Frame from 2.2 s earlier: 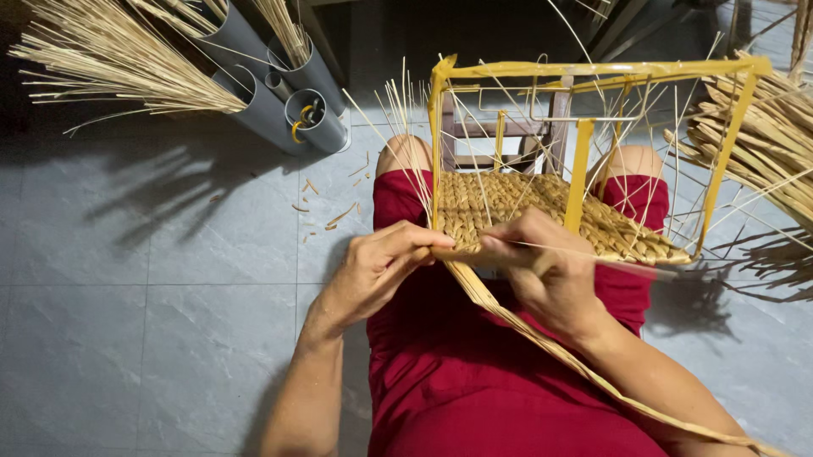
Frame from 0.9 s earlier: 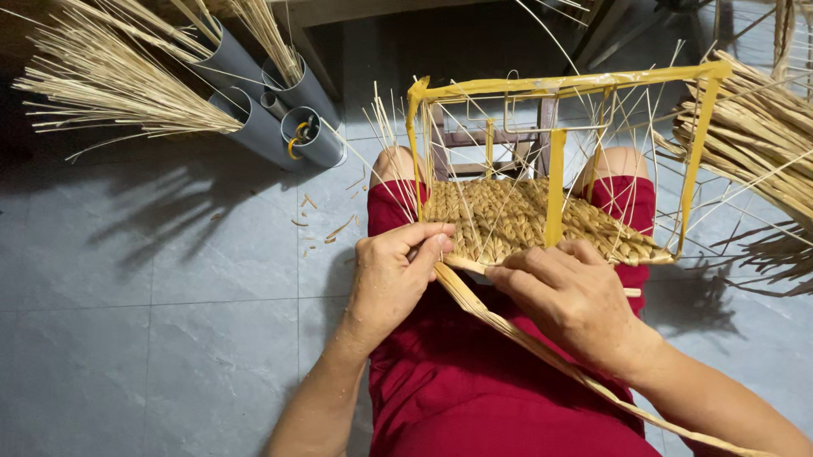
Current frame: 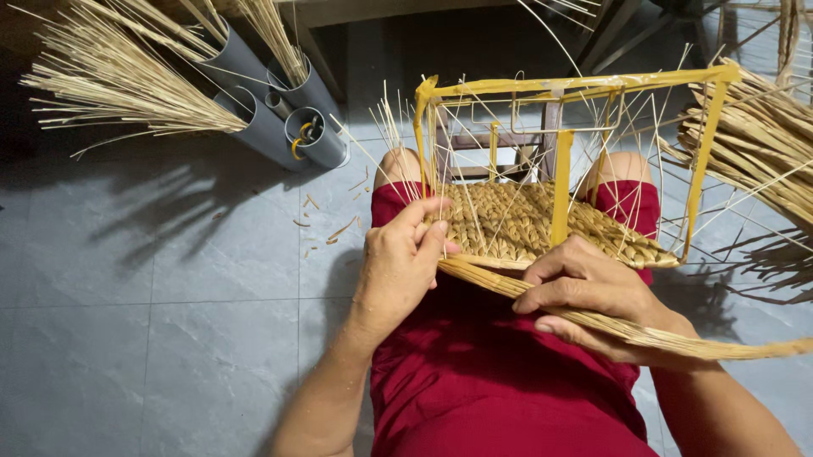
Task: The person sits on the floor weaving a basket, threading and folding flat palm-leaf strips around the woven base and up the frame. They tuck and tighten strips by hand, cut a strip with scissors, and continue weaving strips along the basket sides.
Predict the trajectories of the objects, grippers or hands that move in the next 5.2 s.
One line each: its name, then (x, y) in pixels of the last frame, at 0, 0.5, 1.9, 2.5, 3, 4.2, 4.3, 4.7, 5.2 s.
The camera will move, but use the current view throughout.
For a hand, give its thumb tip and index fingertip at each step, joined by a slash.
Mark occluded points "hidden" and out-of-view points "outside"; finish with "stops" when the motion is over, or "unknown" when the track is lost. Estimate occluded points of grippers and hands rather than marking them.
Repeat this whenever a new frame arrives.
long flat palm-leaf strip: (629, 333) (629, 319) (617, 184) (681, 250) (686, 262) (662, 281) (672, 279) (703, 244) (692, 285)
short flat palm-leaf strip: (495, 263) (496, 262) (518, 317) (524, 314) (526, 324) (501, 300) (501, 287) (515, 266) (531, 199)
left hand: (443, 225)/(447, 202) (440, 239)/(443, 226) (441, 251)/(445, 239) (470, 262)/(474, 248) (471, 255)/(480, 248) (465, 258)/(452, 251) (464, 257)/(456, 244) (498, 279)/(501, 255) (486, 261)/(475, 247)
right hand: (537, 326)/(527, 307) (546, 314)/(536, 298) (477, 248)/(482, 245) (493, 273)/(509, 261) (575, 302)/(555, 279) (523, 331)/(521, 302) (540, 313)/(531, 287) (553, 277)/(529, 247) (552, 300)/(551, 276)

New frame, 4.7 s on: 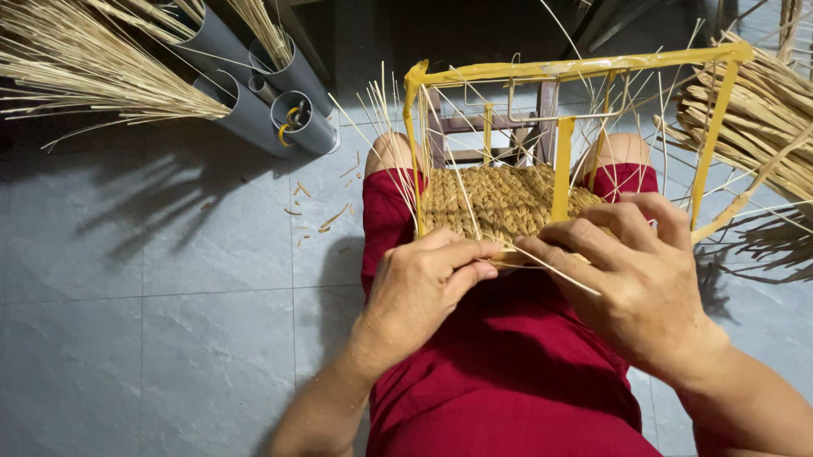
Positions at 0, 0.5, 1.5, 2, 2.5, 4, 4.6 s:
long flat palm-leaf strip: (705, 231) (692, 273) (565, 349) (565, 350) (566, 340) (656, 249) (641, 288)
short flat palm-leaf strip: (511, 256) (526, 186) (526, 212) (535, 241) (511, 254) (556, 272) (539, 319)
left hand: (494, 270)/(496, 245) (481, 251)/(469, 237) (481, 247)/(482, 234) (495, 248)/(499, 237) (480, 252)/(461, 217) (516, 268)/(511, 242) (489, 261)/(491, 249)
right hand: (549, 267)/(525, 237) (549, 289)/(547, 265) (530, 296)/(531, 291) (514, 254)/(535, 224) (530, 267)/(541, 256) (599, 262)/(581, 233) (549, 282)/(541, 239)

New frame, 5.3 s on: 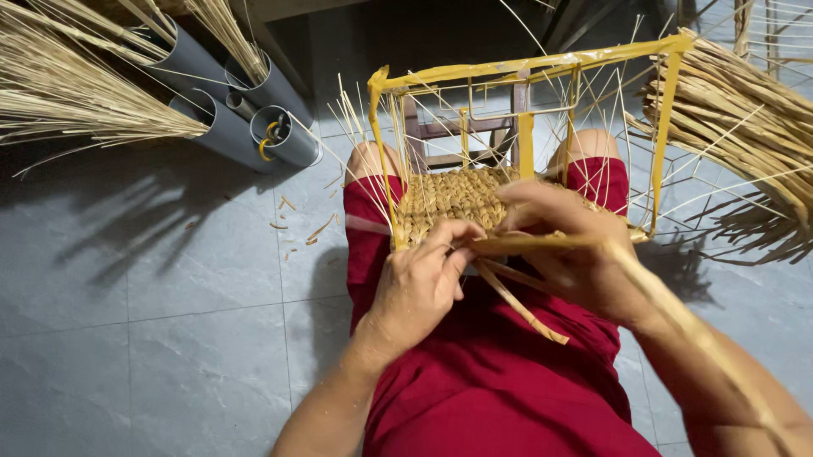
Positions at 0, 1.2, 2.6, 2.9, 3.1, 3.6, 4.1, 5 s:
long flat palm-leaf strip: (612, 249) (687, 258) (677, 246) (532, 265) (529, 260) (515, 255) stops
short flat palm-leaf strip: (521, 307) (518, 299) (517, 264) (518, 227) (524, 205) (509, 191) hidden hidden
left hand: (465, 252)/(473, 237) (493, 238)/(500, 236) (490, 245)/(482, 223) (501, 244)/(491, 236) (505, 240)/(496, 232) (498, 222)/(486, 230) (498, 223)/(487, 225) (503, 234)/(509, 226)
right hand: (511, 237)/(506, 189) (557, 268)/(546, 247) (559, 277)/(553, 269) (542, 243)/(543, 222) (536, 242)/(542, 229) (524, 247)/(527, 232) (522, 237)/(528, 207) (525, 234)/(531, 217)

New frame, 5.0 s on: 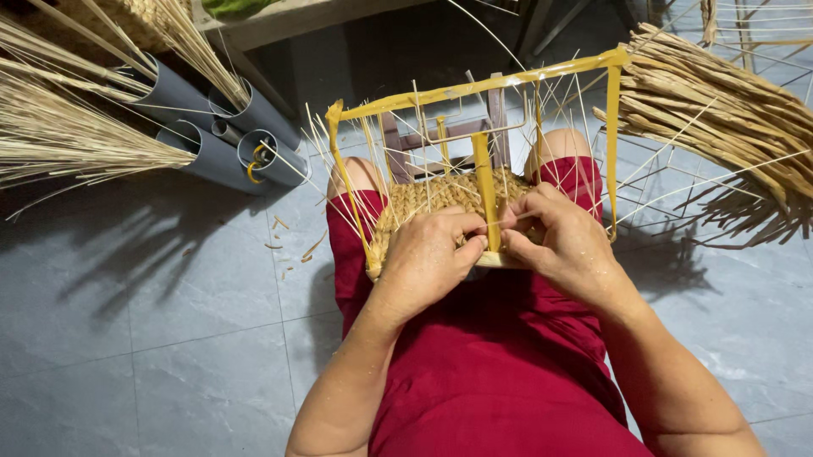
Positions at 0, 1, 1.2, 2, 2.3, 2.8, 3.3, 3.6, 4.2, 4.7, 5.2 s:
wire-frame basket with yellow tape and woven base: (478, 171) (483, 170) (486, 170) (488, 168) (487, 171) (486, 171) (489, 172) (490, 170) (460, 180) (454, 188) (461, 186)
long flat palm-leaf strip: (498, 260) (501, 262) (508, 264) (512, 263) (512, 264) (508, 264) (512, 264) (513, 263) (508, 273) (535, 287) (534, 290)
left hand: (483, 239)/(489, 230) (482, 278)/(477, 233) (470, 264)/(491, 238) (433, 238)/(421, 245) (445, 247)/(429, 254) (421, 211)/(417, 221) (356, 232)/(353, 228) (394, 243)/(385, 254) (389, 280)/(388, 272) (453, 284)/(459, 265) (447, 288)/(463, 266)
right hand: (506, 236)/(511, 220) (523, 260)/(539, 258) (530, 271)/(546, 271) (540, 269)/(543, 255) (536, 270)/(545, 256) (534, 273)/(538, 259) (541, 271)/(545, 256) (541, 270)/(544, 254) (560, 275)/(542, 257) (694, 88)/(690, 81) (662, 91)/(670, 85)

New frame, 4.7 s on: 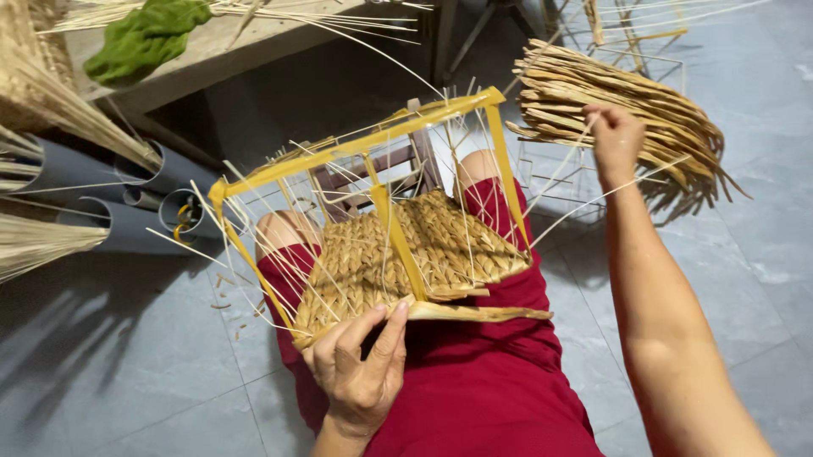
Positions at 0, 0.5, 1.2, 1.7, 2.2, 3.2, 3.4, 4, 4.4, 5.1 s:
wire-frame basket with yellow tape and woven base: (384, 228) (391, 225) (398, 212) (397, 214) (402, 208) (403, 210) (404, 211) (399, 210) (402, 209) (396, 213)
long flat palm-leaf strip: (480, 314) (480, 316) (493, 301) (470, 323) (482, 323) (492, 326) (493, 327) (492, 318) (467, 297) (498, 286)
long curved palm-leaf strip: hidden (573, 107) (592, 169) (620, 261) (615, 246) (604, 245) (606, 246) (621, 265) (617, 245) (518, 271)
left hand: (402, 324)/(403, 307) (397, 330)/(407, 307) (446, 310)/(453, 293) (420, 298)/(414, 285) (420, 276)/(411, 264) (408, 268)/(404, 254) (415, 266)/(405, 254) (436, 310)/(411, 263) (433, 302)/(417, 272) (440, 309)/(445, 265)
right hand: (589, 92)/(584, 86) (564, 97)/(570, 91) (633, 241)/(631, 212) (473, 321)/(471, 298) (453, 279)/(455, 267) (443, 268)/(444, 255) (441, 270)/(442, 257) (473, 285)/(467, 259) (475, 288)/(475, 267) (559, 288)/(549, 268)

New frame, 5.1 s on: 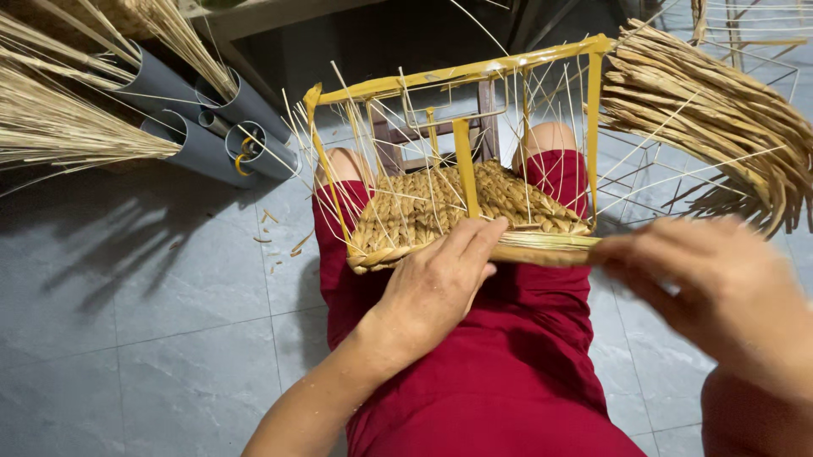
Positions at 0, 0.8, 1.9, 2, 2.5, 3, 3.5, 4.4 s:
long flat palm-leaf strip: (546, 255) (568, 203) (652, 243) (650, 259) (648, 153) (659, 180) (685, 230) (640, 188)
long curved palm-leaf strip: (572, 242) (699, 272) (701, 284) (701, 283) (685, 319) (558, 310) (559, 308) (517, 269)
left hand: (483, 267)/(498, 224) (484, 256)/(496, 233) (481, 268)/(487, 253) (480, 262)/(485, 249) (480, 237)/(483, 223) (497, 247)/(509, 219) (502, 247)/(505, 230) (495, 232)/(505, 217)
right hand: (609, 269)/(604, 248) (552, 251)/(543, 218) (488, 228)/(498, 227) (495, 225)/(506, 220) (578, 248)/(570, 245) (558, 225)/(552, 214) (531, 208)/(543, 184) (503, 287)/(518, 246)

